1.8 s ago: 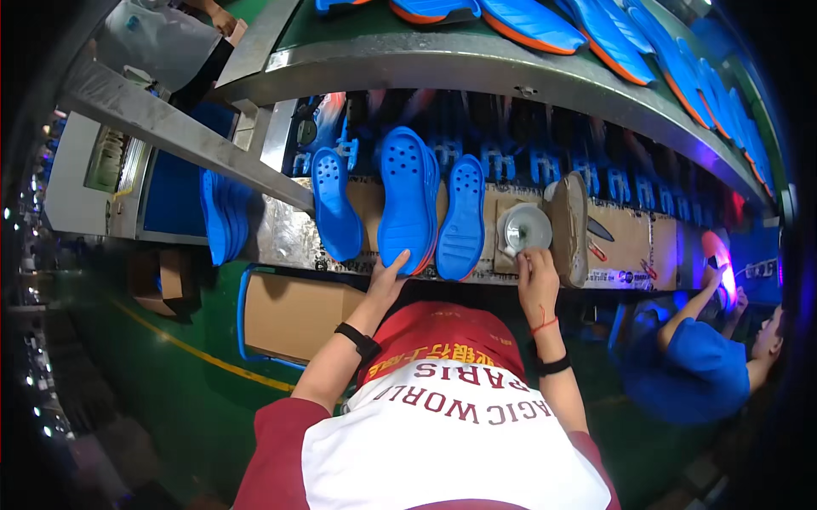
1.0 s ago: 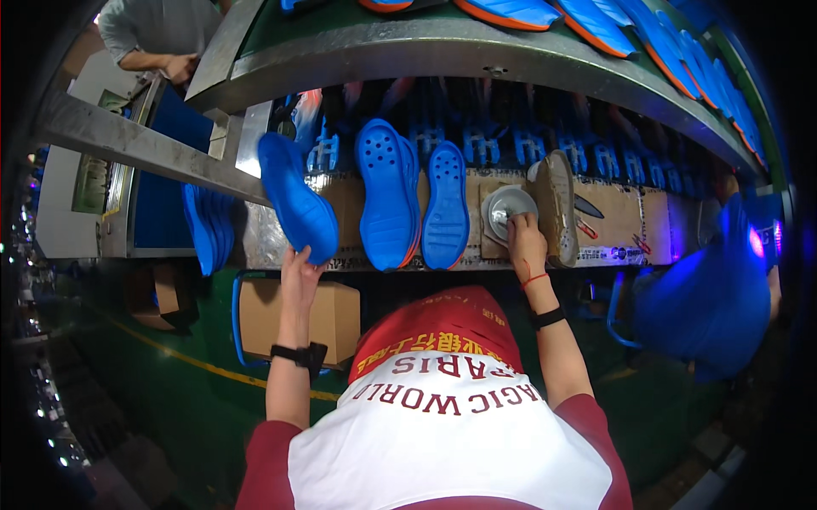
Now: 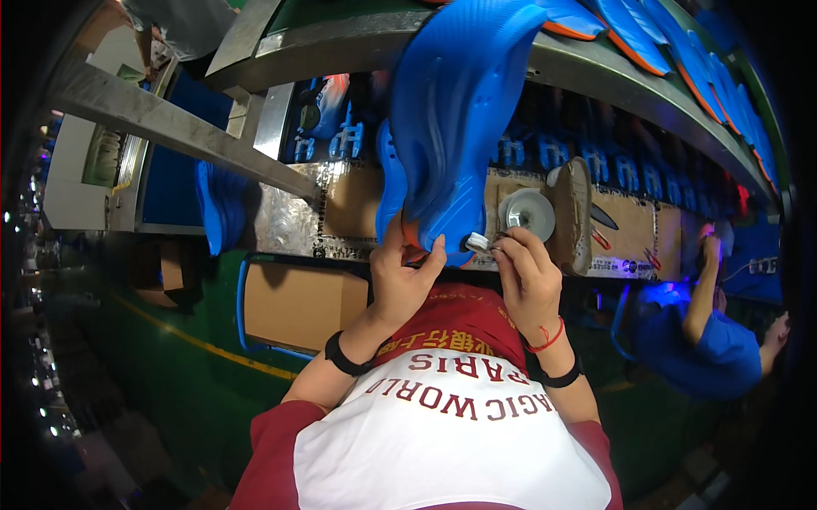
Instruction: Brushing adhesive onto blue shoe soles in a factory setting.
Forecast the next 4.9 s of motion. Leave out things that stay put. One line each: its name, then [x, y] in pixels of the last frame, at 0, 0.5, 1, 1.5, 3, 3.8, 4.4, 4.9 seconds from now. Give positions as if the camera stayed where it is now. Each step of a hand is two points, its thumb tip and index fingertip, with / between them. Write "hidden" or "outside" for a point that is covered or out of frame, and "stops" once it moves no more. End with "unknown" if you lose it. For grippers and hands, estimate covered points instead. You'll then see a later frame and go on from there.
small white adhesive brush: [483, 244] [477, 250] [487, 244] [518, 244] [483, 252] [449, 248] [456, 243] [509, 231]
blue shoe sole with orange heel: [453, 121] [453, 122] [462, 119] [313, 12] [302, 6] stops
blue shoe sole with orange heel: [389, 178] [389, 178] [389, 178] [389, 178] [387, 130] [428, 111] [441, 110] outside
left hand: [440, 241]/[415, 202] [438, 243]/[408, 198] [442, 245]/[412, 200] [312, 61]/[293, 50] [410, 250]/[402, 216] [415, 236]/[396, 194] [418, 237]/[402, 197] [359, 67]/[353, 46]
right hand: [502, 251]/[505, 244] [500, 251]/[499, 243] [510, 248]/[512, 240] [533, 248]/[537, 241] [504, 260]/[507, 252] [472, 253]/[473, 244] [476, 251]/[478, 241] [526, 238]/[530, 230]

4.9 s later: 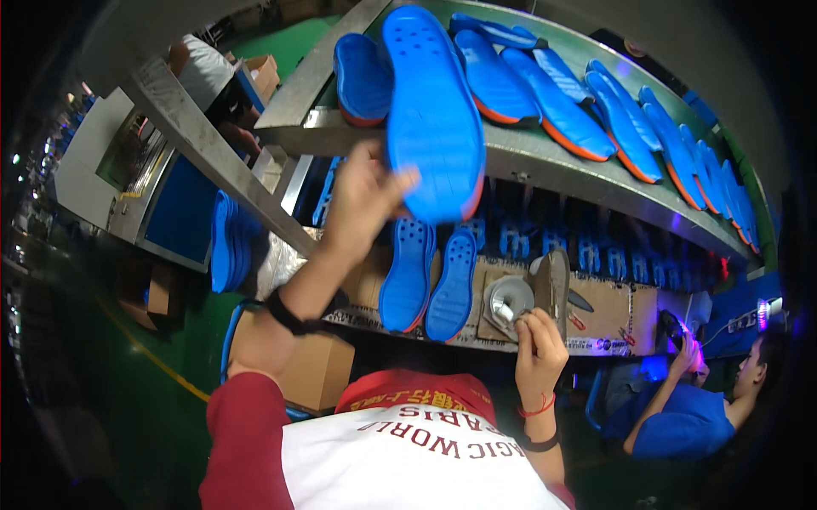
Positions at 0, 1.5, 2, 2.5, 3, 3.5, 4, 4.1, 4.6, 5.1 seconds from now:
small white adhesive brush: [511, 319] [493, 317] [508, 301] [514, 300] [509, 314] [493, 319] [501, 312] [503, 311] [530, 306] [529, 310]
blue shoe sole with orange heel: [431, 115] [447, 80] stops
blue shoe sole with orange heel: [406, 274] [406, 274] [413, 260] [406, 239] [477, 211] [494, 211] [499, 208] [500, 204] [461, 147] [498, 37]
left hand: [414, 176]/[407, 152] [388, 226]/[369, 202] [385, 309]/[383, 288] [416, 318]/[407, 287] [466, 306]/[457, 281] [471, 306]/[457, 269] [474, 307]/[462, 270] [475, 306]/[462, 270] [456, 255]/[436, 206] [449, 27]/[454, 26]
right hand: [524, 324]/[528, 318] [504, 321]/[506, 316] [509, 304]/[513, 304] [516, 304]/[519, 303] [528, 322]/[531, 316] [511, 326]/[514, 319] [518, 320]/[521, 313] [519, 320]/[523, 313] [546, 316]/[549, 310] [541, 321]/[544, 316]

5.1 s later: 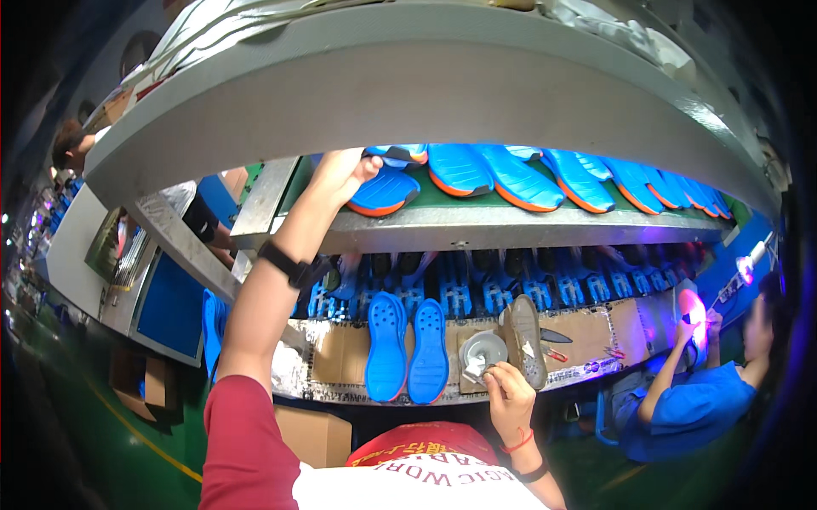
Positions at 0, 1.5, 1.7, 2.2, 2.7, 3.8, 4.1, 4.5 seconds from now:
small white adhesive brush: [477, 370] [389, 365] [386, 368] [390, 373] [422, 379] [434, 390] [439, 387] [454, 385]
stack of blue shoe soles: [213, 329] hidden hidden hidden [317, 377] [305, 338] [326, 357] [306, 335]
blue shoe sole with orange heel: hidden hidden hidden hidden hidden hidden [292, 346] [310, 350]
left hand: [371, 132]/[376, 130] [254, 371]/[242, 351] [240, 378]/[230, 356] [263, 399]/[258, 386] [313, 420]/[312, 411] [291, 370]/[285, 362] [311, 377]/[315, 369] [308, 385]/[312, 376]
right hand: [491, 377]/[493, 372] [394, 370]/[398, 364] [390, 372]/[394, 366] [397, 378]/[399, 372] [436, 383]/[436, 376] [440, 392]/[443, 386] [447, 390]/[448, 384] [466, 390]/[466, 388]

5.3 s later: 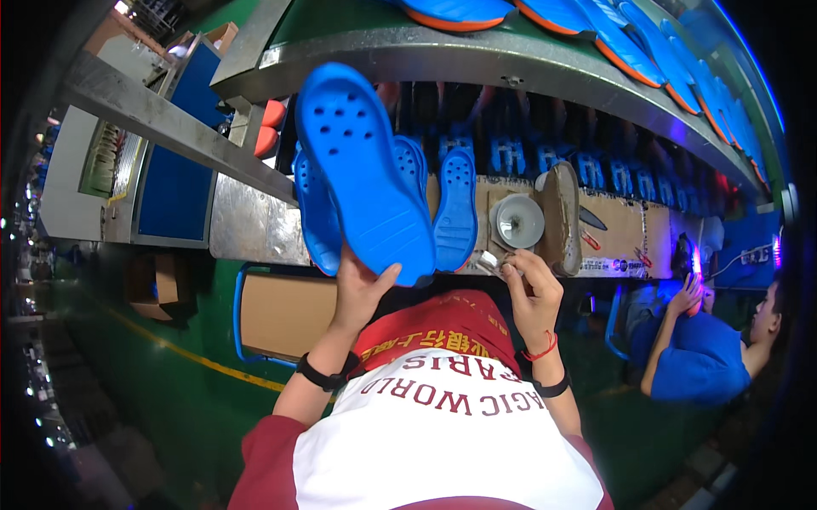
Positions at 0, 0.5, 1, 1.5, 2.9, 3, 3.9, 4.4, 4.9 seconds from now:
small white adhesive brush: [492, 264] [458, 253] [456, 259] [465, 254] [504, 230] [508, 231] [508, 227] [514, 223] [467, 243]
blue shoe sole with orange heel: [364, 176] [441, 135] [482, 145] [459, 133] [358, 4] stops
blue shoe sole with orange heel: [315, 217] [315, 217] [315, 217] [315, 217] [315, 217] [315, 217] [316, 206] [357, 162] [443, 122]
left hand: [398, 265]/[372, 224] [423, 255]/[391, 215] [424, 258]/[396, 215] [427, 258]/[392, 214] [332, 175]/[281, 151] [320, 230]/[275, 215] [297, 244]/[299, 243] [383, 254]/[371, 222] [429, 244]/[411, 211]
right hand: [509, 269]/[512, 260] [477, 265]/[480, 254] [477, 264]/[480, 253] [485, 262]/[487, 252] [508, 241]/[510, 239] [510, 234]/[513, 234] [510, 227]/[512, 226] [525, 228]/[527, 227] [486, 252]/[489, 244]

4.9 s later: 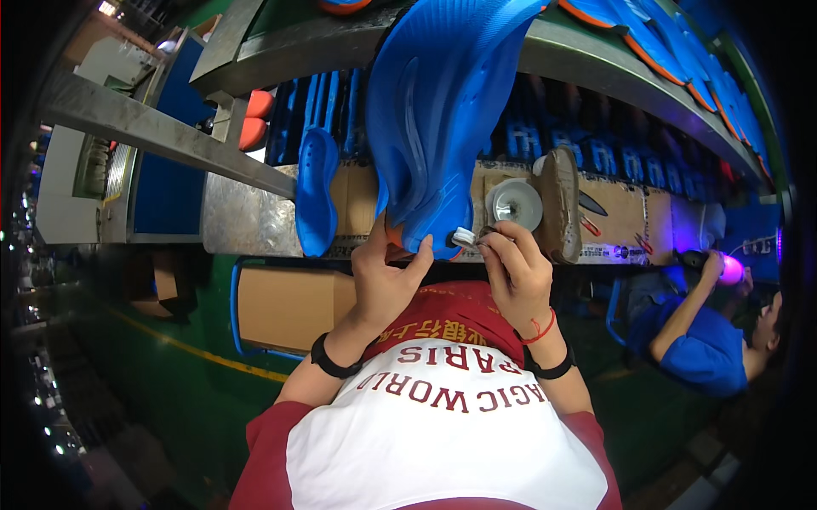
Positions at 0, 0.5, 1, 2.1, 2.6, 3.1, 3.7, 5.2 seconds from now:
small white adhesive brush: [468, 238] [461, 240] [471, 235] [501, 215] [505, 213] [508, 215] [464, 231] [505, 220]
blue shoe sole with orange heel: [440, 115] [435, 116] [445, 114] outside stops
blue shoe sole with orange heel: [398, 191] [398, 191] [398, 191] [398, 191] [398, 191] [363, 176] [454, 118] outside
left hand: [429, 239]/[409, 205] [424, 239]/[396, 195] [427, 242]/[395, 195] [299, 108]/[293, 96] [377, 232]/[371, 221] [391, 247]/[382, 211] [426, 225]/[411, 182] outside
right hand: [488, 247]/[491, 239] [483, 243]/[485, 235] [491, 241]/[494, 234] [508, 226]/[511, 222] [508, 214]/[511, 212] [512, 215]/[516, 214] [485, 241]/[486, 231] [524, 232]/[527, 225]

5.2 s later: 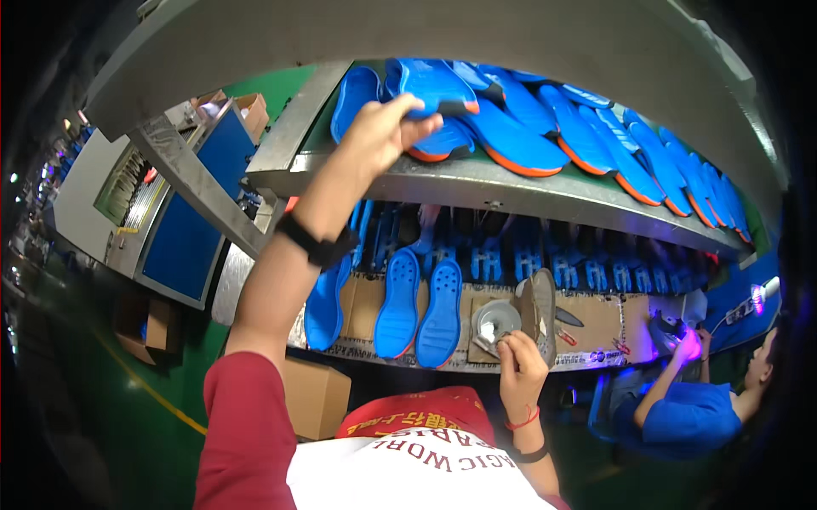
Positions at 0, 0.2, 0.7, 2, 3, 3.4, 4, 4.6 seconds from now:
small white adhesive brush: [492, 337] [486, 344] [490, 333] [482, 334] [446, 344] [456, 342] [466, 337] [485, 328]
blue shoe sole with orange heel: [397, 303] [397, 303] [397, 303] [387, 250] [434, 247] [445, 240] [321, 113] [321, 114]
left hand: [420, 118]/[425, 122] [415, 48]/[417, 48] [318, 272]/[296, 262] [407, 336]/[399, 318] [418, 344]/[408, 320] [421, 345]/[408, 320] [294, 142]/[294, 147] [381, 337]/[362, 322]
right hand: [506, 346]/[508, 341] [500, 350]/[502, 345] [496, 336]/[500, 334] [498, 340]/[499, 337] [463, 347]/[464, 340] [472, 347]/[474, 339] [483, 342]/[485, 337] [489, 327]/[494, 327]

